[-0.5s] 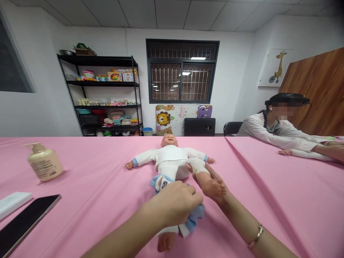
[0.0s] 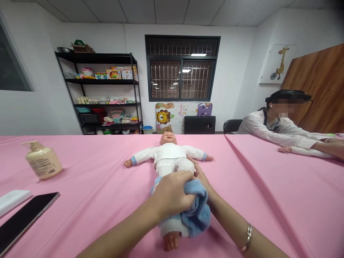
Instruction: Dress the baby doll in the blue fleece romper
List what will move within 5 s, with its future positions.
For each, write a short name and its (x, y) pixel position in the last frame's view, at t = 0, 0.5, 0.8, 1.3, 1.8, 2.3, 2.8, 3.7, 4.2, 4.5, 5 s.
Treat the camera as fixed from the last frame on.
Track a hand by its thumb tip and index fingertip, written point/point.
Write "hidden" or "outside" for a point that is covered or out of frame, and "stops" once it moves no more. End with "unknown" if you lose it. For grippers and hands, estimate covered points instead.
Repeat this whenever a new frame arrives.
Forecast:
blue fleece romper: (192, 206) (175, 195) (173, 198) (186, 195) (183, 197) (174, 196) (182, 198) (180, 198) (177, 195) (172, 187) (172, 186)
left hand: (193, 190)/(192, 187) (171, 171)/(173, 166) (172, 172)/(171, 168) (177, 196)/(181, 167) (171, 182)/(177, 177) (170, 170)/(172, 170) (174, 195)/(189, 170) (171, 185)/(179, 175) (171, 186)/(182, 176) (163, 167)/(165, 156) (158, 169)/(158, 160)

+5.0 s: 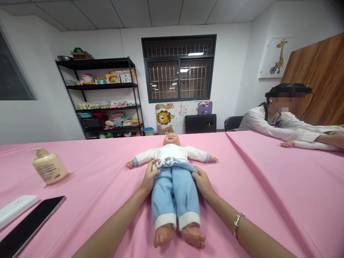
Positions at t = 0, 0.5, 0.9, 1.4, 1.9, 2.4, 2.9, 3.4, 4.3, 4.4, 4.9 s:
left hand: (159, 170)/(160, 161) (162, 165)/(160, 162) (159, 166)/(158, 168) stops
right hand: (191, 173)/(185, 168) (185, 173)/(185, 174) (188, 171)/(189, 175) stops

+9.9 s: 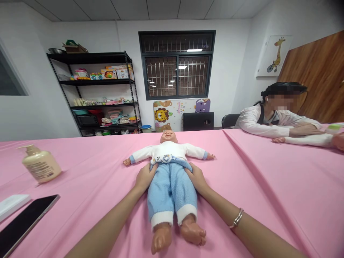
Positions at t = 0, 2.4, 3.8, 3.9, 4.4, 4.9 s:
blue fleece romper: (171, 183) (172, 181) (173, 182) (173, 183) (174, 188) (174, 190)
left hand: (157, 163)/(157, 166) (159, 162)/(157, 164) (153, 159)/(157, 158) (157, 161)/(157, 158) (158, 163)/(160, 164) (156, 166)/(157, 163)
right hand: (186, 168)/(186, 172) (189, 162)/(186, 166) (191, 160)/(187, 162) (188, 163)/(187, 164) (190, 165)/(190, 161) (190, 167)/(188, 165)

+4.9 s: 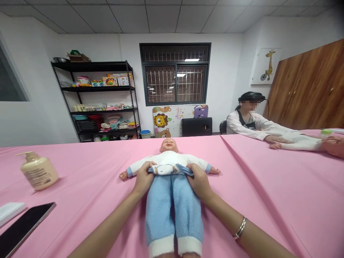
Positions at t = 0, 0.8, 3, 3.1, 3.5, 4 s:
blue fleece romper: (173, 197) (172, 193) (179, 199) stops
left hand: (155, 172)/(156, 169) (155, 168)/(153, 170) (154, 175)/(152, 172) (151, 168)/(148, 169) (147, 163)/(143, 161) (153, 170)/(153, 166)

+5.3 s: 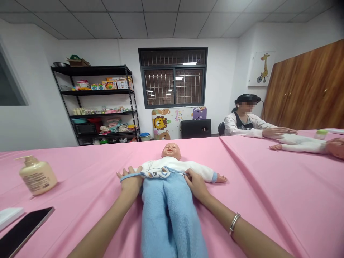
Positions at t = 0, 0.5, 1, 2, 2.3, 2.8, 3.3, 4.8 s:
blue fleece romper: (169, 206) (169, 205) (166, 200) (161, 190) (162, 193) (165, 196) (168, 198) (173, 199)
left hand: (141, 175)/(140, 169) (151, 169)/(151, 167) (152, 155)/(153, 159) (161, 157)/(156, 161) (157, 150)/(151, 157) (146, 169)/(148, 165) (153, 169)/(155, 174) (155, 170)/(156, 175)
right hand: (184, 175)/(185, 178) (184, 175)/(184, 178) (184, 174)/(184, 178) (184, 173)/(183, 176) (187, 170)/(186, 175) (189, 167)/(189, 172) (186, 169)/(186, 169) (183, 169)/(183, 173)

